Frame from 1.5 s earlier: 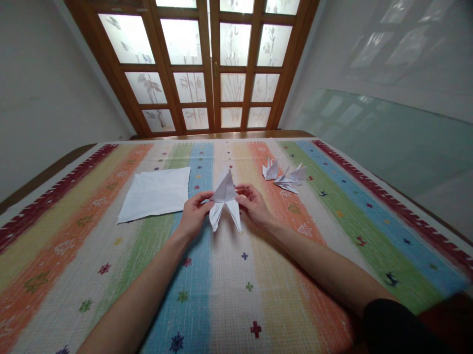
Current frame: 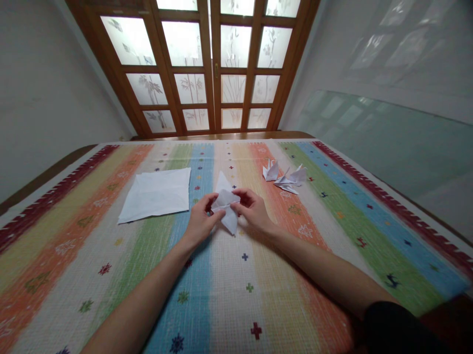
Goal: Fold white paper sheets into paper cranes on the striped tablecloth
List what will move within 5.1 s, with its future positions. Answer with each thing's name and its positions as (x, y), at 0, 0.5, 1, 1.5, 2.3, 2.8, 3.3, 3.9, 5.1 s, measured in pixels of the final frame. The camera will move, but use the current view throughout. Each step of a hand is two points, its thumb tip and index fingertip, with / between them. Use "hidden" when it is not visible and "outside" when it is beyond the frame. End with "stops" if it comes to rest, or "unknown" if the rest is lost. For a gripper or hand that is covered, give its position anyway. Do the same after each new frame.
white paper crane / creased sheet: (225, 203) (225, 203) (229, 212) (229, 208) (221, 205) (229, 206) (228, 209) (222, 201) (226, 208)
left hand: (226, 211)/(221, 198) (223, 215)/(224, 217) (218, 202)/(214, 203) (223, 208)/(225, 197) (204, 193)/(206, 201) (213, 197)/(212, 206) (218, 205)/(198, 193) (198, 208)/(183, 187) (221, 238)/(221, 212)
right hand: (230, 205)/(232, 195) (230, 201)/(235, 203) (237, 194)/(236, 197) (231, 202)/(233, 197) (230, 203)/(230, 210) (234, 198)/(235, 206) (238, 199)/(238, 201) (258, 191)/(259, 187) (249, 236)/(240, 207)

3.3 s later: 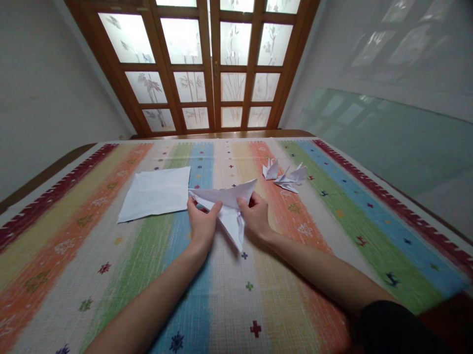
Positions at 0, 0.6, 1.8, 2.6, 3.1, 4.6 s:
white paper crane / creased sheet: (228, 207) (221, 200) (225, 206) (162, 192) (152, 194) (157, 193)
white paper crane / creased sheet: (271, 171) (271, 171) (271, 171) (268, 170) (245, 184) (235, 197)
left hand: (217, 204)/(198, 192) (198, 207)/(183, 186) (221, 236)/(221, 211) (136, 183)/(129, 182) (189, 189)/(185, 179) (236, 210)/(228, 207)
right hand: (238, 198)/(238, 200) (258, 189)/(259, 185) (249, 235)/(239, 206) (270, 174)/(267, 160) (256, 180)/(258, 181) (234, 210)/(237, 207)

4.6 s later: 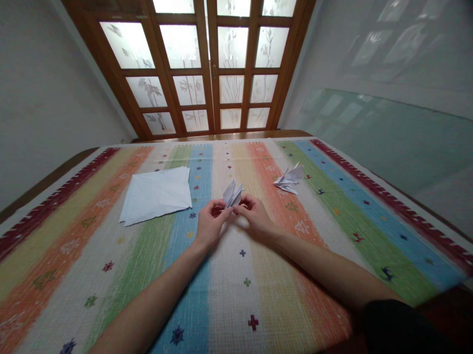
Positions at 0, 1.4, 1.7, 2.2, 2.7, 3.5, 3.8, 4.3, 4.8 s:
white paper crane / creased sheet: (232, 196) (232, 205) (234, 199) (233, 197) (233, 208) (231, 214) (231, 213) (235, 209) (231, 203)
left hand: (234, 209)/(227, 206) (233, 216)/(232, 201) (229, 210)/(230, 209) (230, 211)/(224, 195) (238, 213)/(230, 207) (225, 204)/(216, 211) (225, 202)/(211, 208) (232, 209)/(221, 217) (225, 207)/(219, 199)
right hand: (232, 209)/(235, 206) (233, 207)/(237, 206) (237, 203)/(239, 203) (242, 196)/(239, 204) (231, 212)/(234, 205) (231, 211)/(234, 206) (237, 205)/(240, 206) (238, 201)/(241, 204) (238, 203)/(239, 194)

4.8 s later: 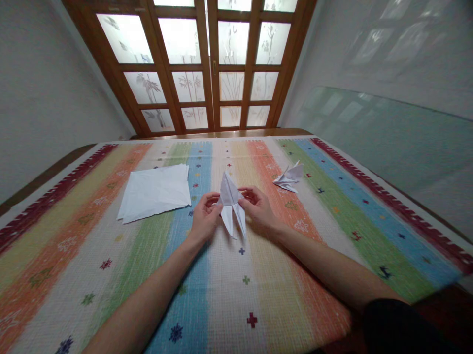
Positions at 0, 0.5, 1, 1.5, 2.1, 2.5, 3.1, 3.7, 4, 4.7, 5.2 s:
white paper crane / creased sheet: (231, 202) (231, 208) (234, 206) (230, 205) (230, 215) (228, 209) (225, 212) (228, 214) (228, 209) (230, 211) (226, 213)
left hand: (224, 205)/(219, 197) (228, 210)/(222, 206) (232, 212)/(229, 207) (224, 207)/(226, 208) (226, 205)/(220, 199) (222, 202)/(217, 198) (221, 201)/(215, 200) (226, 203)/(228, 203) (235, 212)/(226, 196) (225, 210)/(221, 201) (222, 214)/(223, 197)
right hand: (237, 201)/(239, 192) (236, 205)/(236, 204) (239, 202)/(241, 203) (233, 207)/(240, 205) (239, 212)/(234, 200) (231, 210)/(236, 203) (240, 198)/(232, 204) (232, 208)/(238, 198) (231, 211)/(237, 200) (235, 206)/(237, 197) (236, 211)/(230, 203)

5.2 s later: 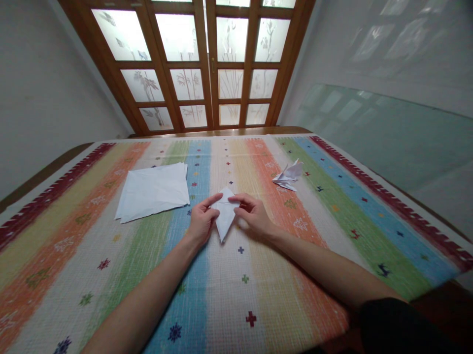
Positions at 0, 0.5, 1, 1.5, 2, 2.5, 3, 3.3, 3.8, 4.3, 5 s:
white paper crane / creased sheet: (225, 211) (223, 208) (218, 205) (222, 207) (233, 205) (239, 214) (237, 194) (232, 207) (223, 210) (222, 216) (164, 191)
left hand: (220, 213)/(222, 195) (221, 200)/(221, 201) (209, 193)/(207, 198) (207, 195)/(207, 200) (218, 203)/(213, 187) (212, 213)/(234, 205) (213, 197)/(209, 197) (208, 193)/(201, 187) (205, 204)/(192, 186) (208, 209)/(200, 206) (151, 179)/(141, 172)
right hand: (235, 210)/(229, 201) (232, 211)/(233, 189) (231, 206)/(230, 196) unknown

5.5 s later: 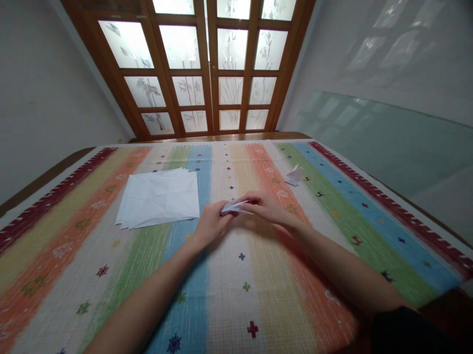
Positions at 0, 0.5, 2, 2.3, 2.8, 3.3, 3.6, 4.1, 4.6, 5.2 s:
white paper crane: (234, 206) (227, 204) (235, 208) (236, 202) (234, 205) (233, 215) (232, 215) (233, 213) (232, 224) (231, 235)
left hand: (238, 213)/(236, 206) (224, 204)/(223, 199) (231, 218)/(230, 204) (234, 217)/(231, 217) (231, 211)/(228, 206) (229, 213)/(226, 202) (231, 212)/(227, 214) (230, 215)/(219, 205) (222, 215)/(221, 223) (226, 225)/(218, 236)
right hand: (241, 203)/(236, 204) (227, 216)/(231, 210) (237, 207)/(242, 206) (239, 202)/(245, 204) (237, 206)/(241, 204) (233, 222)/(234, 205) (234, 222)/(238, 214) (237, 210)/(239, 202) (240, 219)/(251, 219) (236, 228)/(247, 232)

